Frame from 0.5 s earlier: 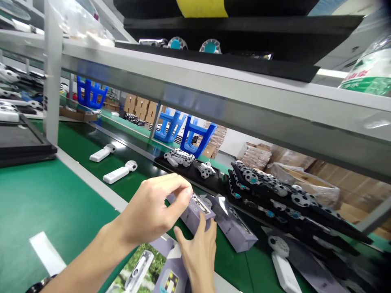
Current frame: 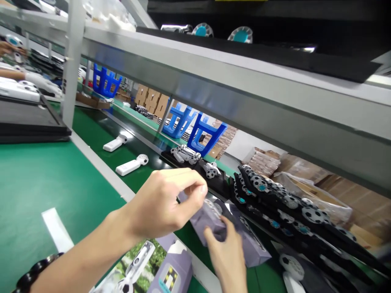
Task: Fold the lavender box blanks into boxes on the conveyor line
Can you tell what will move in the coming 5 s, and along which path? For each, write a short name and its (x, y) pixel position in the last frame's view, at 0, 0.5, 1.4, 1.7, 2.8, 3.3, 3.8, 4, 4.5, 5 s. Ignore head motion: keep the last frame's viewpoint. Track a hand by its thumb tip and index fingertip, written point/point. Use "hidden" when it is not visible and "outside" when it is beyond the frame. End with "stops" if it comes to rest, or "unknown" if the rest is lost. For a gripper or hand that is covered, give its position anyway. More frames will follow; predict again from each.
lavender box 2: (150, 267) (143, 282) hidden hidden hidden hidden hidden hidden hidden hidden
left hand: (201, 188)/(202, 200) (203, 191)/(202, 202) (229, 222)/(241, 216) (252, 283)/(234, 183) unknown
right hand: (211, 225)/(219, 218) (171, 263)/(182, 253) (325, 262)/(297, 225) (272, 232)/(265, 204) (250, 246)/(276, 234) unknown

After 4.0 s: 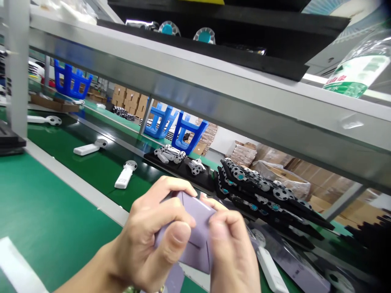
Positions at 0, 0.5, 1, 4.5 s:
lavender box 2: hidden (182, 233) (181, 240) (250, 246)
lavender box 3: (144, 284) (144, 284) (144, 284) (184, 239)
left hand: (185, 224)/(193, 230) (185, 252)/(195, 220) (159, 262)/(197, 206) unknown
right hand: (212, 218)/(207, 223) (189, 216)/(190, 203) (161, 237)/(187, 197) unknown

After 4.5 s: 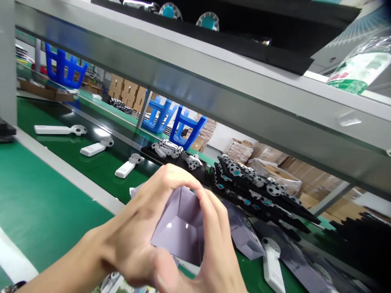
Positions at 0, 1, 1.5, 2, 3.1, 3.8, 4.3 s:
lavender box 3: (180, 228) (211, 211) stops
lavender box 4: hidden (148, 272) hidden hidden (206, 227) (199, 231) (226, 210)

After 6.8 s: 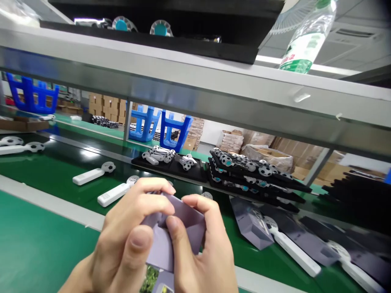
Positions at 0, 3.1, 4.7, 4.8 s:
lavender box 5: (174, 232) (270, 236) stops
lavender box 6: (158, 282) (169, 243) (215, 197) (215, 197)
lavender box 7: hidden hidden (187, 218) (207, 217)
right hand: (177, 217)/(179, 203) (163, 242)/(181, 193) (163, 238)/(189, 194) (184, 241)/(210, 195)

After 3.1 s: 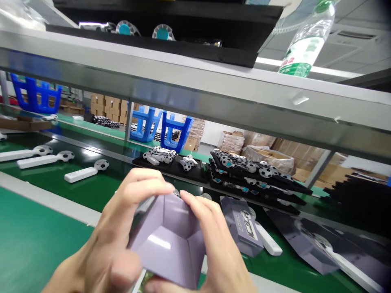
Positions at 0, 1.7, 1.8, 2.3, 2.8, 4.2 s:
lavender box 6: (168, 240) (213, 196) stops
lavender box 7: hidden (186, 217) (206, 215) (195, 232) (177, 225) (213, 203)
lavender box 8: hidden (154, 266) (154, 266) (154, 266) (154, 266) (145, 275)
right hand: (162, 239)/(180, 192) (163, 235)/(188, 193) (183, 238)/(208, 194) (224, 236)/(235, 217) (185, 211)/(182, 212) (190, 236)/(196, 238)

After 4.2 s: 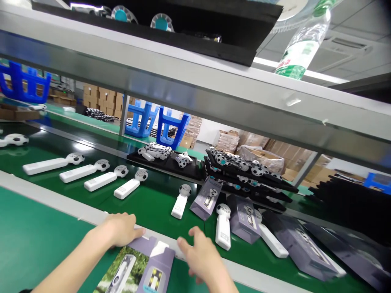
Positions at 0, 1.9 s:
lavender box 8: (137, 267) (172, 224)
left hand: (145, 228)/(129, 234) (142, 218)/(165, 215)
right hand: (183, 230)/(189, 232) (175, 207)/(182, 204)

